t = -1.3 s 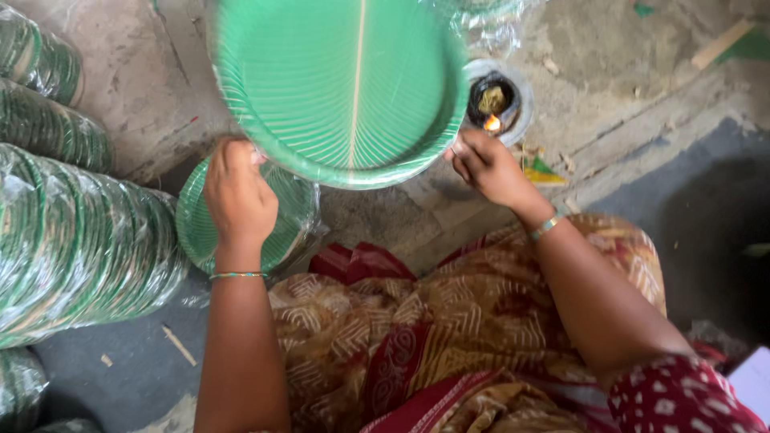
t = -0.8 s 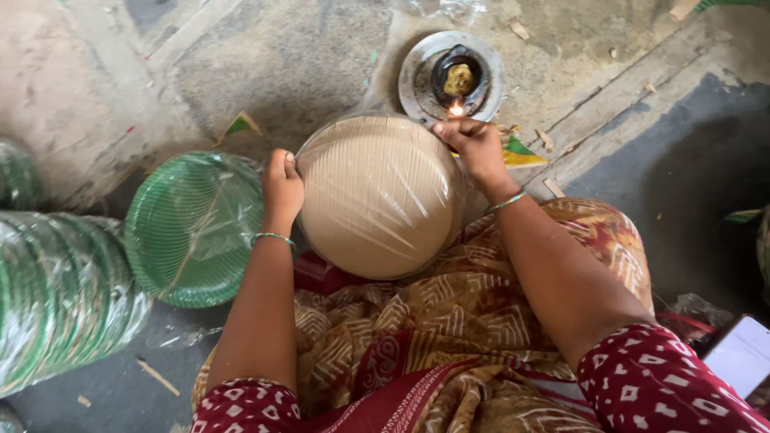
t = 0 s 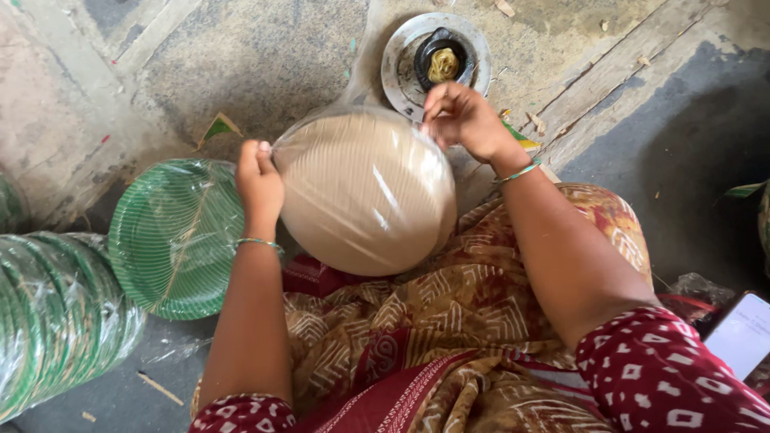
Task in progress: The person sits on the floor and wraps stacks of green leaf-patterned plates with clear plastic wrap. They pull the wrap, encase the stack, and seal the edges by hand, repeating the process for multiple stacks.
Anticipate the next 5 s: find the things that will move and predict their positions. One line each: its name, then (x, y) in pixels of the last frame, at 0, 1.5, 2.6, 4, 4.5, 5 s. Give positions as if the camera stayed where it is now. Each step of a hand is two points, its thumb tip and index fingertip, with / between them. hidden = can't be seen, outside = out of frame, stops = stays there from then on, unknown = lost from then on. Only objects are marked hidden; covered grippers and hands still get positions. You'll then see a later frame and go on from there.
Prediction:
plastic-wrapped stack of green leaf-patterned plates: (363, 192) (361, 183) outside (201, 428) stops
plastic-wrapped stack of green leaf-patterned plates: (183, 238) (183, 238) (183, 238) (228, 224) (247, 212) (241, 210)
smartphone with lit screen: (738, 336) (738, 336) (751, 313) hidden hidden hidden
left hand: (267, 144)/(268, 147) (300, 194)/(276, 165) outside (281, 271)/(271, 272) (256, 247)/(268, 263) (221, 245)/(200, 257)
right hand: (429, 130)/(430, 111) (438, 119)/(445, 114) (655, 304)/(693, 301) (747, 229)/outside unknown

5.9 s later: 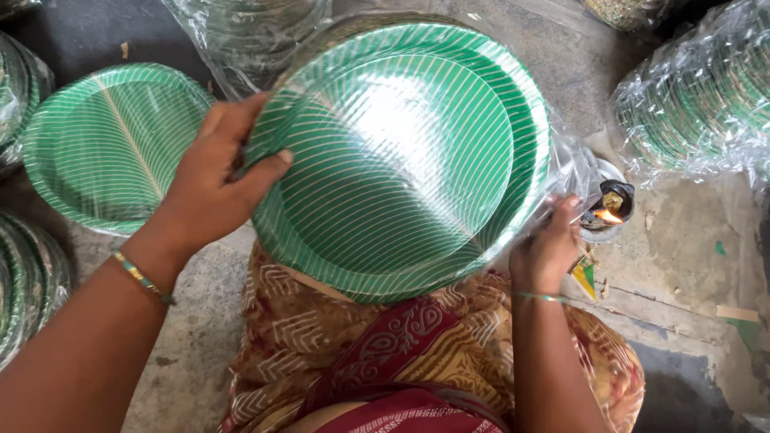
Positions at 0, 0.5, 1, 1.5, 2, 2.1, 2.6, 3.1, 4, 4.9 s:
plastic-wrapped stack of green leaf-patterned plates: (399, 162) (447, 120) (371, 203) (368, 178) (381, 171) (378, 170) (377, 166) (377, 161) (390, 172) (378, 195)
left hand: (279, 161)/(269, 99) (217, 144)/(189, 49) (384, 298)/(407, 281) (343, 253)/(367, 239) (358, 184)/(400, 173) (356, 187)/(399, 173) (355, 190)/(397, 166) (354, 198)/(396, 164) (349, 90)/(353, 90) (414, 260)/(422, 242)
right hand: (574, 197)/(553, 199) (623, 169)/(585, 145) (547, 175)/(487, 172) (454, 223)/(488, 190) (459, 217)/(463, 200) (454, 220)/(462, 200) (466, 211)/(470, 196) (483, 198)/(491, 189) (488, 153)/(484, 155) (431, 238)/(436, 203)

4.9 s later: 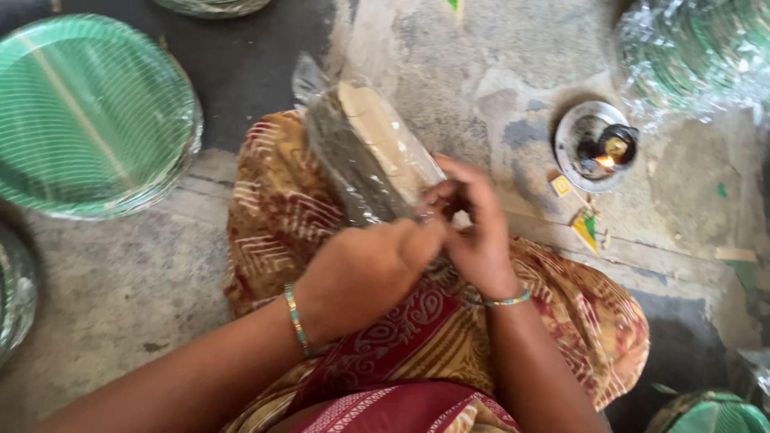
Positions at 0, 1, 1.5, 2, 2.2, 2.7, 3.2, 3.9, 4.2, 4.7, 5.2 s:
plastic-wrapped stack of green leaf-patterned plates: (371, 162) (397, 169) (383, 165) (370, 157) (376, 155) (365, 148) (367, 150) (374, 161) (373, 163) (370, 163) (374, 168)
left hand: (414, 249)/(423, 228) (411, 242)/(423, 223) (413, 233)/(421, 217) (408, 255)/(422, 233) (409, 267)/(420, 245) (400, 273)/(408, 254) (425, 263)/(435, 244) (441, 158)/(438, 158) (419, 137)/(422, 107) (422, 131)/(405, 88) (408, 211)/(424, 194)
right hand: (432, 214)/(439, 175) (427, 255)/(424, 249) (420, 256)/(415, 251) (428, 213)/(424, 191) (406, 215)/(406, 193) (394, 202)/(401, 205) (435, 172)/(424, 159) (448, 181)/(435, 166) (434, 173)/(433, 167) (426, 181)/(423, 178) (431, 188)/(426, 191)

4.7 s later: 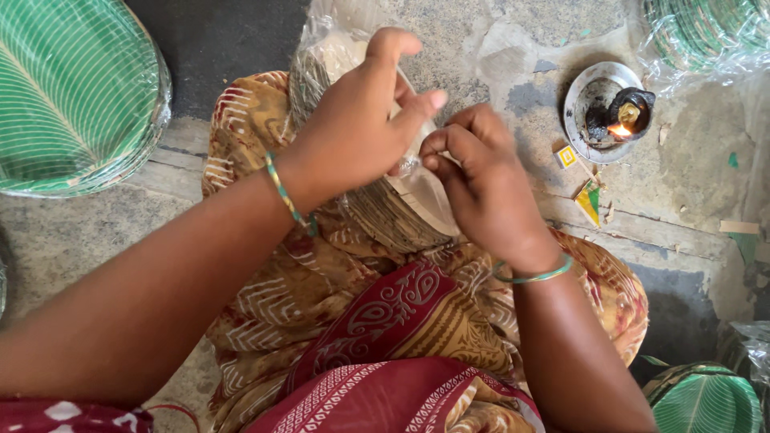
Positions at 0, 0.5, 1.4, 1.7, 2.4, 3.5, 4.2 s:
left hand: (432, 107)/(414, 59) (415, 195)/(433, 177) (432, 196)/(417, 196) (436, 189)/(437, 185) (436, 181)/(434, 163) (424, 172)/(434, 162) (435, 179)/(430, 172)
right hand: (435, 162)/(432, 159) (440, 170)/(435, 172) (467, 168)/(469, 178) (451, 180)/(444, 174) (461, 167)/(454, 168) (455, 176)/(452, 175) (460, 174)/(451, 173)

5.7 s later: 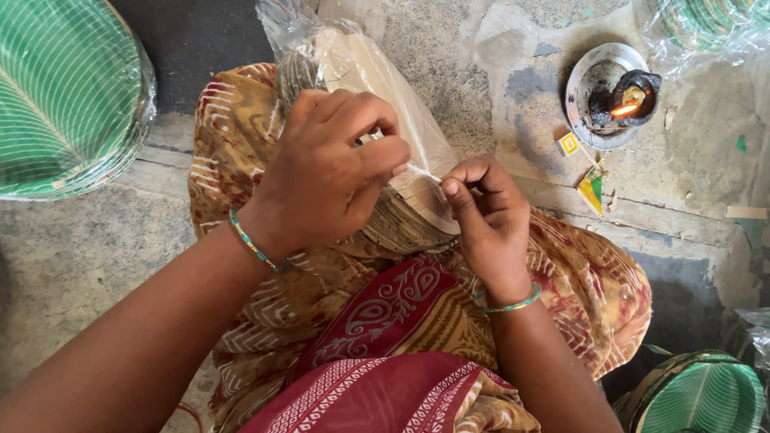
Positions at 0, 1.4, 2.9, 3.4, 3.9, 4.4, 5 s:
plastic-wrapped stack of green leaf-patterned plates: (367, 138) (629, 168) (453, 178) (455, 174) (453, 173) (447, 154) (456, 147)
left hand: (395, 162)/(397, 164) (465, 254)/(446, 137) (417, 124)/(394, 110) (385, 123)/(376, 118) (392, 124)/(371, 99) (360, 107)/(354, 107) (362, 158)/(361, 125)
right hand: (450, 181)/(454, 178) outside (556, 211)/(567, 220) (516, 234)/(544, 213) (562, 217)/(574, 213) (517, 249)/(525, 247) (520, 251)/(522, 235)

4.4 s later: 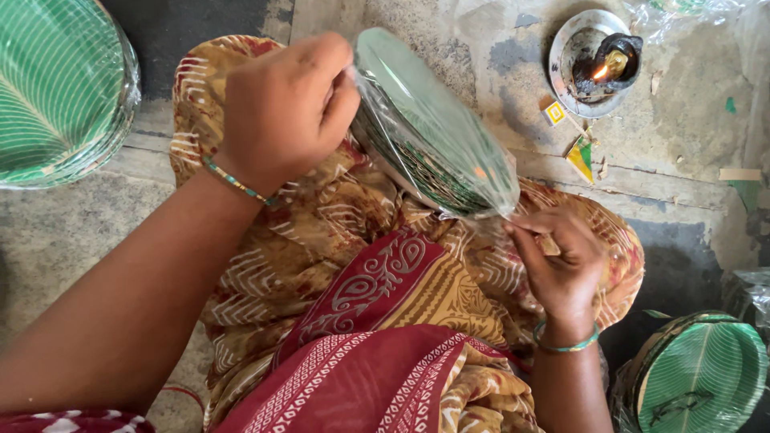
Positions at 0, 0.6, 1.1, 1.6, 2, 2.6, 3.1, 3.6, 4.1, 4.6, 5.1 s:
plastic-wrapped stack of green leaf-patterned plates: (433, 126) (444, 120) (458, 125) (531, 8) (441, 40) (443, 34) (468, 15) (490, 11) (557, 68) (606, 170) outside
left hand: (340, 80)/(333, 80) (348, 135)/(343, 100) (362, 34)/(364, 37) unknown
right hand: (513, 224)/(520, 221) (517, 226)/(518, 209) (622, 162)/(624, 167) (616, 72)/(612, 76) (504, 123)/(523, 118) (449, 129)/(445, 128) (503, 104)/(490, 115) (529, 101)/(520, 111) (702, 135)/(685, 135) outside (616, 99)/(611, 101)

